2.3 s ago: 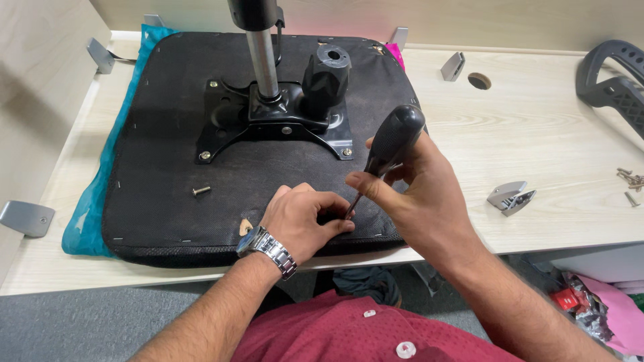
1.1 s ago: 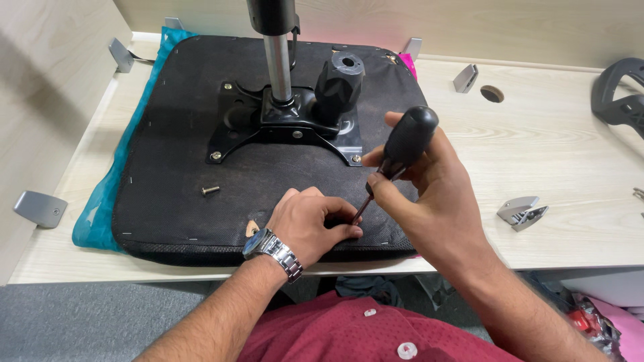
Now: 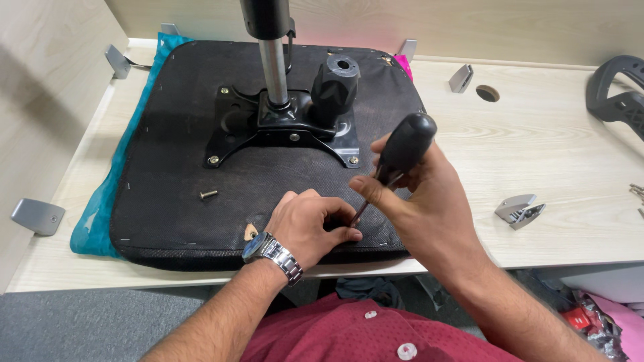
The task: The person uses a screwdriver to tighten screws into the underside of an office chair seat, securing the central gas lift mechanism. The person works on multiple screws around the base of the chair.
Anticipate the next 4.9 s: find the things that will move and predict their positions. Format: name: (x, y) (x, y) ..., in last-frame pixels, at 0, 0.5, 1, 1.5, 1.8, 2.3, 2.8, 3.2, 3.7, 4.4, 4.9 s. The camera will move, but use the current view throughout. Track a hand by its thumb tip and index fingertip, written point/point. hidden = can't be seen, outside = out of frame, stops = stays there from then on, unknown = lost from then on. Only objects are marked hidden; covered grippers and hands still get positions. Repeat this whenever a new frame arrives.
black-handled screwdriver: (393, 163) (393, 161) (388, 162) (387, 161) (374, 161) (379, 160) (388, 161) (377, 162) (373, 159) (375, 165) (382, 162)
right hand: (356, 186)/(377, 153) (356, 186)/(380, 150) (352, 191)/(375, 158) (355, 189)/(376, 161) (355, 191)/(367, 156) (353, 193)/(367, 154) (356, 188)/(368, 147) (353, 189)/(362, 147) (352, 186)/(367, 154) (350, 194)/(363, 169) (357, 187)/(366, 157)

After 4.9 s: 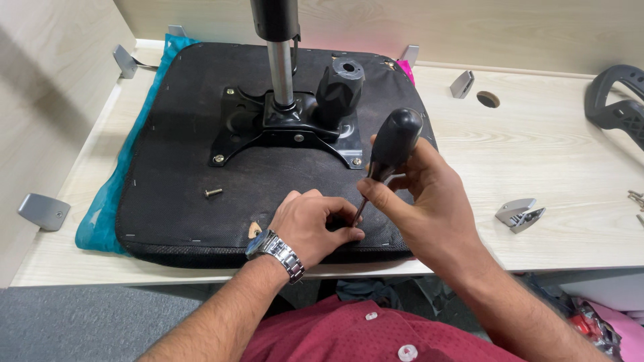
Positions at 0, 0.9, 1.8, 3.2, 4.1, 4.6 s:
right hand: (361, 185)/(371, 156) (368, 182)/(386, 139) (362, 187)/(376, 144) (359, 187)/(370, 159) (358, 187)/(373, 144) (361, 185)/(371, 153)

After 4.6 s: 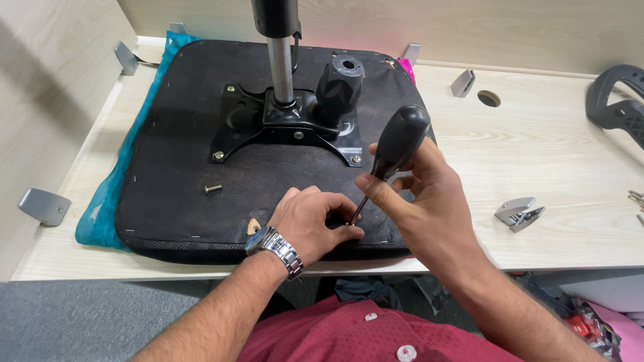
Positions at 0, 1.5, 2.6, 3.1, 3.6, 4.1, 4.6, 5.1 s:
black-handled screwdriver: (388, 158) (396, 161) (394, 159) (399, 160) (392, 157) (389, 156) (405, 165) (402, 164)
right hand: (361, 182)/(372, 150) (362, 184)/(376, 159) (366, 186)/(377, 149) (367, 185)/(380, 147) (367, 185)/(380, 146) (368, 181)/(379, 144) (360, 187)/(371, 160) (362, 188)/(374, 163)

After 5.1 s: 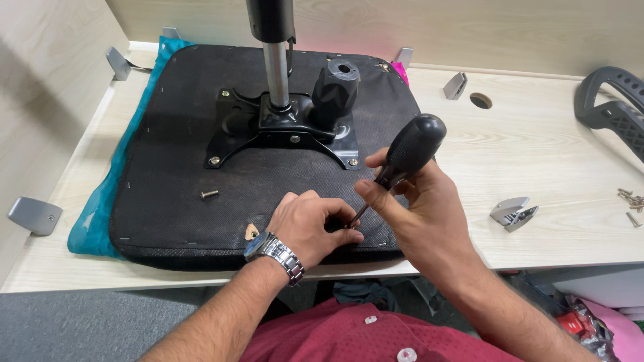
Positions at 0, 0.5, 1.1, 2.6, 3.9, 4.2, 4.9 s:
black-handled screwdriver: (399, 165) (401, 164) (397, 163) (386, 162) (406, 164) (394, 163) (388, 161)
right hand: (359, 190)/(370, 165) (363, 185)/(372, 164) (357, 194)/(367, 153) (366, 186)/(373, 156) (386, 189)/(387, 146) (365, 192)/(377, 154) (373, 191)/(377, 145)

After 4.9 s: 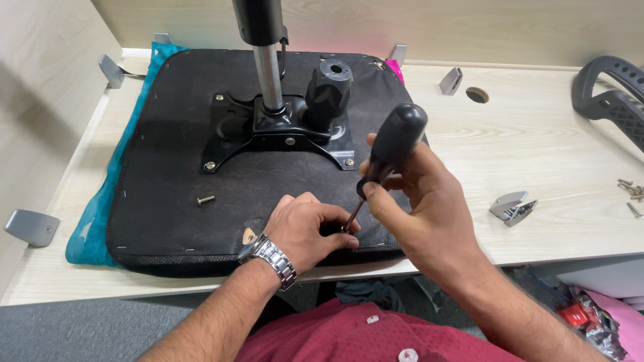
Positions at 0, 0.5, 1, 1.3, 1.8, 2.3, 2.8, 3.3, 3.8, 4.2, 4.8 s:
black-handled screwdriver: (383, 160) (395, 174) (380, 165) (395, 176) (386, 178) (427, 161) (407, 190) (471, 171) (511, 173) (511, 177) (488, 174)
silver screw: (345, 229) (343, 227) (344, 227) (340, 225) hidden hidden hidden (291, 182) stops
left hand: (358, 241)/(350, 234) (356, 239)/(349, 230) (358, 242)/(349, 229) (356, 234)/(349, 228) (351, 230)/(348, 221) (344, 217)/(342, 214) (308, 192)/(305, 188) (311, 183)/(305, 179) (414, 217)/(417, 213) (423, 217)/(429, 212) (431, 225)/(431, 221)
right hand: (369, 191)/(372, 144) (356, 202)/(370, 145) (367, 193)/(368, 146) (359, 196)/(371, 164) (365, 200)/(376, 140) (406, 163)/(424, 125) (420, 175)/(416, 175) (482, 154)/(490, 140) (494, 170)/(537, 131) (492, 174)/(534, 136) (462, 188)/(488, 163)

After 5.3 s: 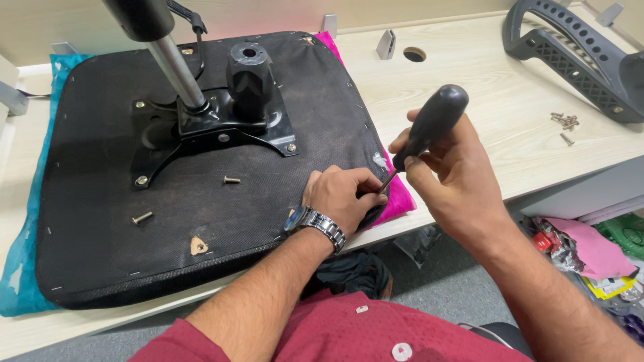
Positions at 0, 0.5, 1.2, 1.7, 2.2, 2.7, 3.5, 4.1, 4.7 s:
black-handled screwdriver: (420, 140) (418, 137) (431, 140) (430, 139) (426, 138) (421, 135) (410, 136) (406, 134) (415, 137)
right hand: (401, 159)/(412, 114) (407, 157)/(414, 112) (399, 155)/(416, 128) (399, 155)/(413, 126) (397, 153)/(412, 126) (393, 160)/(407, 124) stops

